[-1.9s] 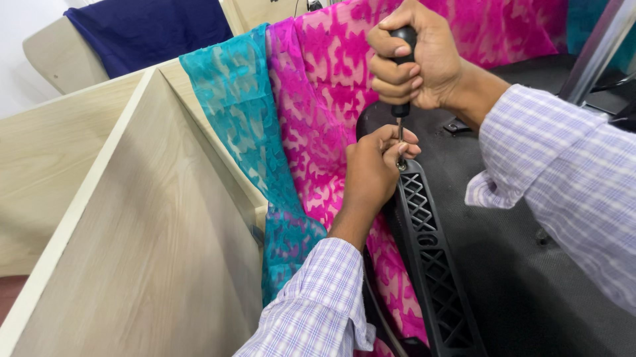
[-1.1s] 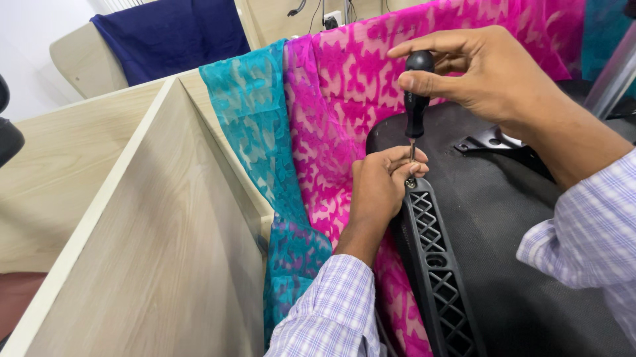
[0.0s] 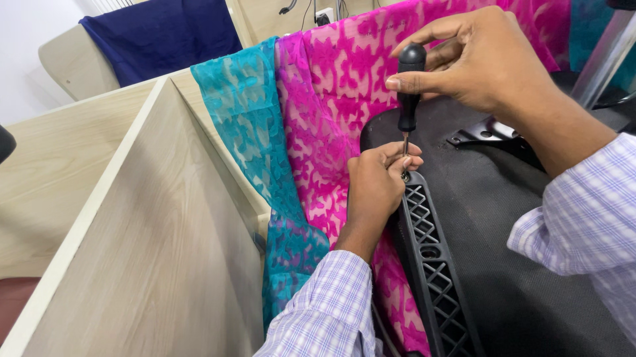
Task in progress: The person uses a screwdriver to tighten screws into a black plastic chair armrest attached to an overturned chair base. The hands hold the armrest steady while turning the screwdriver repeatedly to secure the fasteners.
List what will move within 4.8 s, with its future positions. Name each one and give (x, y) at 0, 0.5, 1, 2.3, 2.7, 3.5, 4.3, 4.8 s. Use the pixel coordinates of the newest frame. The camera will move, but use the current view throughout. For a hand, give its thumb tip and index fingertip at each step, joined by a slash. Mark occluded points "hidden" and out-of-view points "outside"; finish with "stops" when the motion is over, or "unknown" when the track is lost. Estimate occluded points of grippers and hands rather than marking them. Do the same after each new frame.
black-handled screwdriver: (408, 105) (396, 111) (409, 109) (391, 105) (398, 106) (402, 108) stops
right hand: (399, 86)/(402, 53) (391, 88)/(373, 65) (382, 65)/(390, 63) (369, 56)/(360, 69) (369, 53)/(375, 63) (388, 30)/(384, 74) (376, 31)/(407, 69) (396, 32)/(386, 64)

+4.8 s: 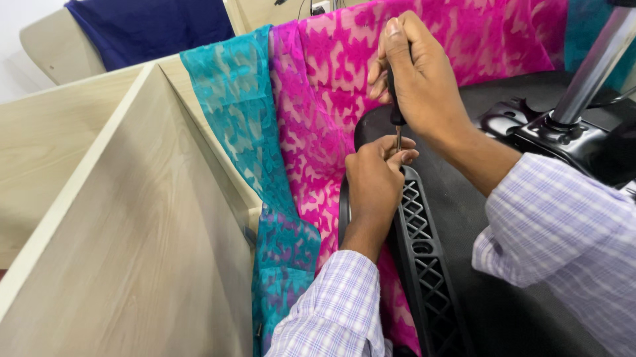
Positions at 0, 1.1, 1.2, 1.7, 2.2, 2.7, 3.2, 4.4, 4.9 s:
right hand: (392, 22)/(381, 56) (369, 25)/(364, 59) (378, 28)/(371, 53) (385, 21)/(378, 52) (379, 39)/(366, 51) (385, 82)/(375, 52) (391, 81)/(374, 49) (410, 19)/(397, 58) (403, 12)/(397, 53)

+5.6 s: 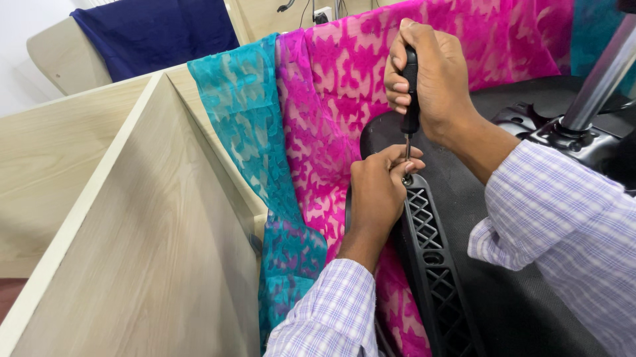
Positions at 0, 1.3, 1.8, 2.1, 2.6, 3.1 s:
black-handled screwdriver: (410, 109) (412, 109) (414, 107) (407, 109) (408, 112) (422, 102)
right hand: (408, 23)/(404, 65) (410, 30)/(406, 70) (416, 26)/(419, 67) (410, 32)/(395, 37) (403, 87)/(387, 70) (418, 75)/(417, 47)

